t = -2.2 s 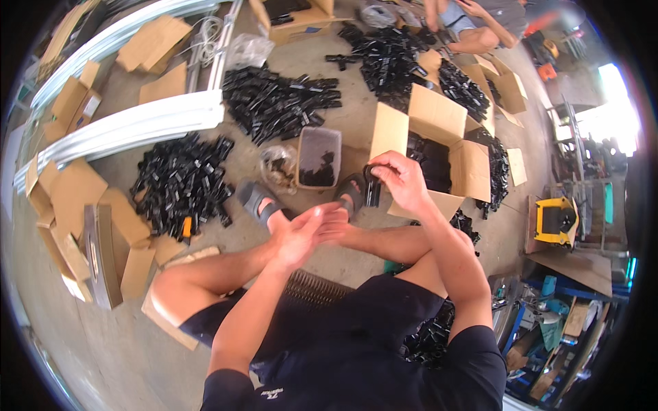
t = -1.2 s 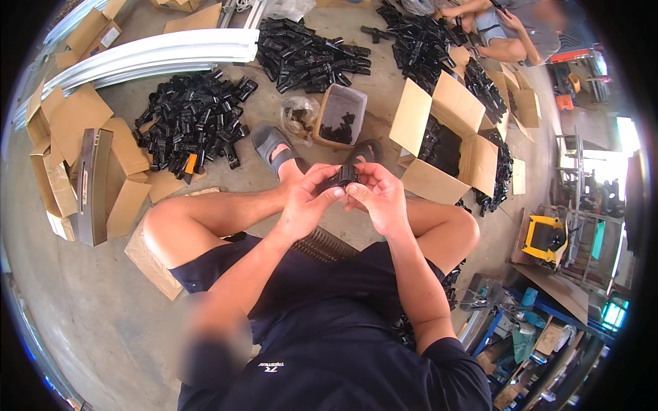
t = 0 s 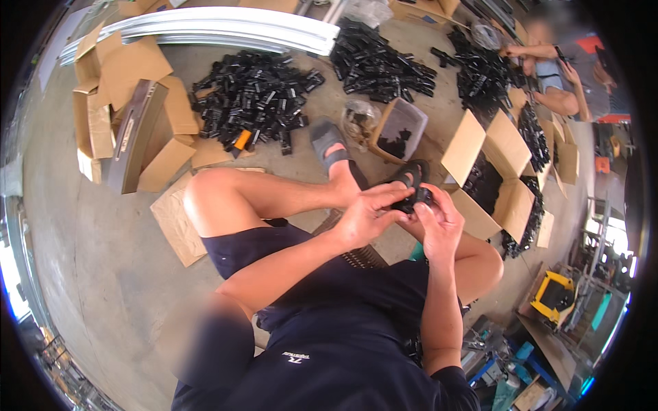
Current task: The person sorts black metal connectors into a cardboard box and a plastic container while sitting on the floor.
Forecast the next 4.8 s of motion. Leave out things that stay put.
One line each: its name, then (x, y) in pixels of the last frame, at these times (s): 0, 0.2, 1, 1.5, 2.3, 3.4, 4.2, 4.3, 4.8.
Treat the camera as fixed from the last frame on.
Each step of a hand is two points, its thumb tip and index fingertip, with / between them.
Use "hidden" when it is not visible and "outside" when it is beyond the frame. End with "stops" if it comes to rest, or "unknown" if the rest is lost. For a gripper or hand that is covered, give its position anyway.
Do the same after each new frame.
black metal pipe connector: (415, 199) (411, 198) (412, 199) (397, 179) (369, 135) (394, 190) (403, 203) (407, 183) (357, 62)
left hand: (402, 218)/(412, 193) (396, 213)/(405, 189) (401, 220)/(410, 192) (389, 195)/(387, 158) (360, 149)/(359, 117) (375, 201)/(399, 167) (386, 213)/(411, 181) (386, 195)/(406, 168) (345, 75)/(344, 62)
right hand: (417, 207)/(421, 188) (414, 206)/(417, 181) (410, 206)/(415, 183) (417, 174)/(410, 164) (387, 135)/(386, 132) (401, 191)/(398, 185) (421, 203)/(426, 188) (447, 180)/(452, 166) (371, 123)/(374, 125)

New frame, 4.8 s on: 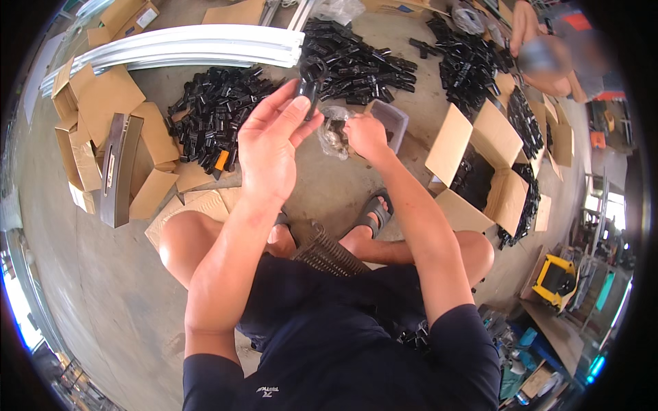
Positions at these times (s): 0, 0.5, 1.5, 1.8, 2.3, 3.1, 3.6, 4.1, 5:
black metal pipe connector: (309, 84) (305, 77) (376, 109) (362, 113) (366, 107) (372, 103) stops
small silver bolt: hidden hidden (410, 128) (377, 125) (379, 116) hidden hidden hidden hidden
left hand: (296, 103)/(296, 84) (298, 89)/(296, 77) (357, 122)/(361, 108) (350, 121)/(352, 108) (355, 113)/(357, 100) (362, 115)/(363, 100) stops
right hand: (347, 130)/(350, 131) (333, 128)/(335, 126) (414, 133)/(410, 120) (386, 129)/(382, 118) (385, 115)/(386, 104) (386, 115)/(390, 107) (385, 116)/(388, 107) (389, 116)/(392, 108) (385, 116)/(392, 112)

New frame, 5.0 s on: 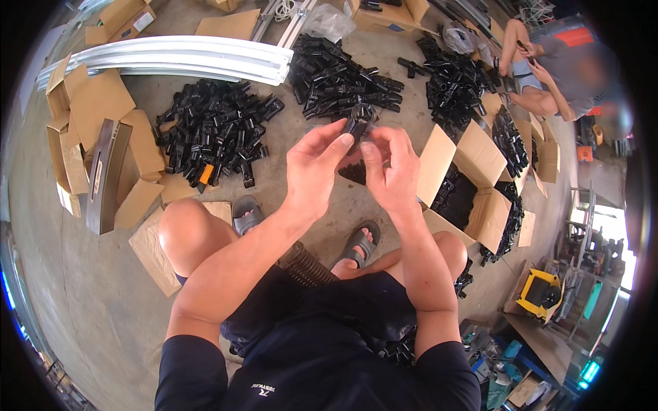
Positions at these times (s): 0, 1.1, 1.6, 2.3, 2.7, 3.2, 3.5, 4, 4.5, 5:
black metal pipe connector: (357, 125) (367, 132) (365, 129) (372, 132) (363, 132) (371, 131) hidden hidden hidden hidden
left hand: (347, 138)/(349, 123) (354, 141)/(357, 127) (355, 140)/(356, 126) (363, 142)/(365, 131) (356, 135)/(357, 125) (363, 141)/(363, 129) (328, 135)/(329, 128) (291, 126)/(279, 118) (345, 164)/(348, 167) (346, 177)/(346, 177)
right hand: (367, 141)/(374, 138) (375, 139)/(381, 142) (380, 136)/(383, 142) (381, 138)/(384, 137) (376, 134)/(379, 134) (381, 135)/(379, 148) (356, 152)/(363, 161) (433, 176)/(436, 161) (440, 195)/(443, 198) (426, 195)/(434, 198)

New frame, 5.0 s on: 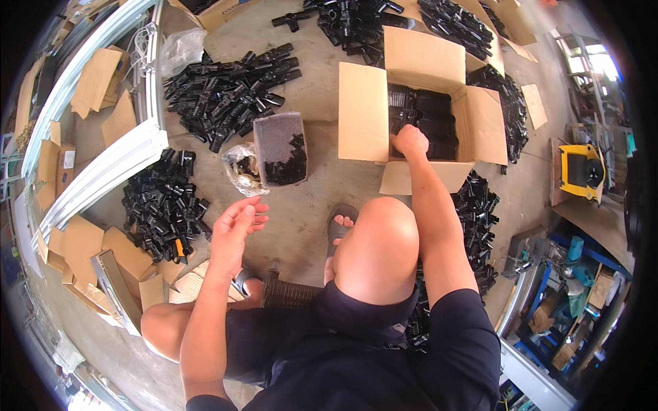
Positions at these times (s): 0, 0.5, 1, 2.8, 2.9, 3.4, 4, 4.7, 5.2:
black metal pipe connector: hidden hidden hidden (405, 108) (370, 96) (222, 181) (217, 180) (209, 203) (206, 215)
left hand: (251, 206)/(260, 199) (264, 209)/(272, 201) (279, 208)/(285, 196) (284, 198)/(292, 188) (276, 191)/(299, 179) (212, 189)/(231, 175) (222, 199)/(230, 181) (227, 220)/(211, 196) (229, 230)/(204, 207)
right hand: (394, 138)/(406, 137) (396, 134)/(399, 136) (403, 137)/(405, 136) (399, 97)/(402, 93) (357, 113)/(360, 97) (226, 181)/(213, 152) (221, 185)/(206, 163) (215, 221)/(194, 190) (213, 233)/(188, 202)

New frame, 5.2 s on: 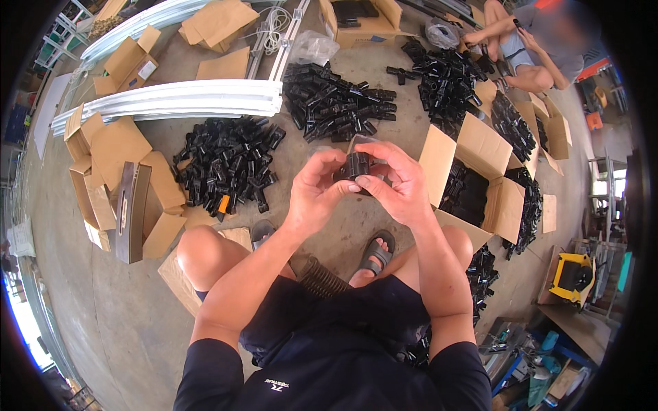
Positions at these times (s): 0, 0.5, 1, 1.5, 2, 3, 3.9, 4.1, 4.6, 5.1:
black metal pipe connector: (355, 166) (357, 165) (358, 164) (358, 166) (361, 160) (357, 158) (302, 128) (303, 125) (306, 121) (359, 177)
left hand: (356, 188)/(347, 162) (356, 185)/(351, 158) (356, 185)/(352, 158) (357, 186)/(353, 160) (352, 185)/(350, 157) (348, 182)/(344, 153) (300, 149)/(285, 121) (299, 146)/(285, 119) (307, 144)/(287, 110) (348, 192)/(338, 133)
right hand: (360, 179)/(360, 148) (361, 176)/(362, 147) (360, 176)/(364, 146) (359, 177)/(363, 148) (362, 172)/(367, 144) (374, 169)/(384, 135) (498, 210)/(380, 167) (531, 250)/(472, 188) (450, 329)/(428, 325) (381, 193)/(381, 157)

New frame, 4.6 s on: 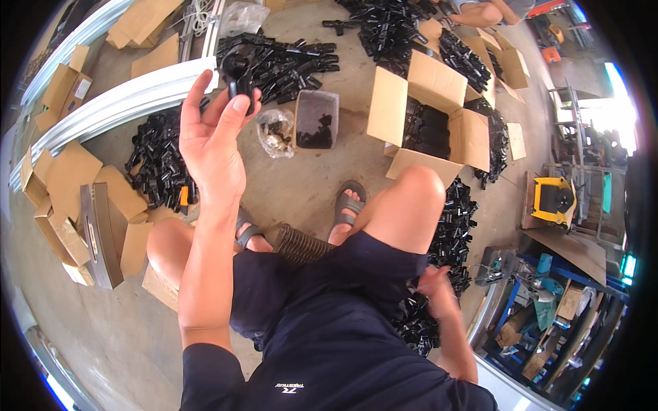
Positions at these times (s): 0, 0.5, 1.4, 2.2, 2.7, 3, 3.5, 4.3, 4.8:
black metal pipe connector: (239, 78) (307, 122) (286, 123) (285, 128) (290, 140) (284, 143) (281, 143) (282, 123) (284, 122)
left hand: (243, 100)/(217, 74) (300, 142)/(274, 81) (275, 140)/(268, 119) (273, 142)/(269, 125) (282, 155)/(280, 136) (278, 157)/(275, 138) (277, 156)/(273, 137) (274, 142)/(269, 119) (274, 143)/(271, 122)
right hand: (443, 266)/(420, 266) (335, 133)/(327, 96) (309, 111)/(296, 92) (318, 113)/(322, 110) (311, 134)/(305, 125) (300, 142)/(297, 134) (295, 145)/(288, 132) (290, 129)/(281, 113) (287, 128)/(281, 114)

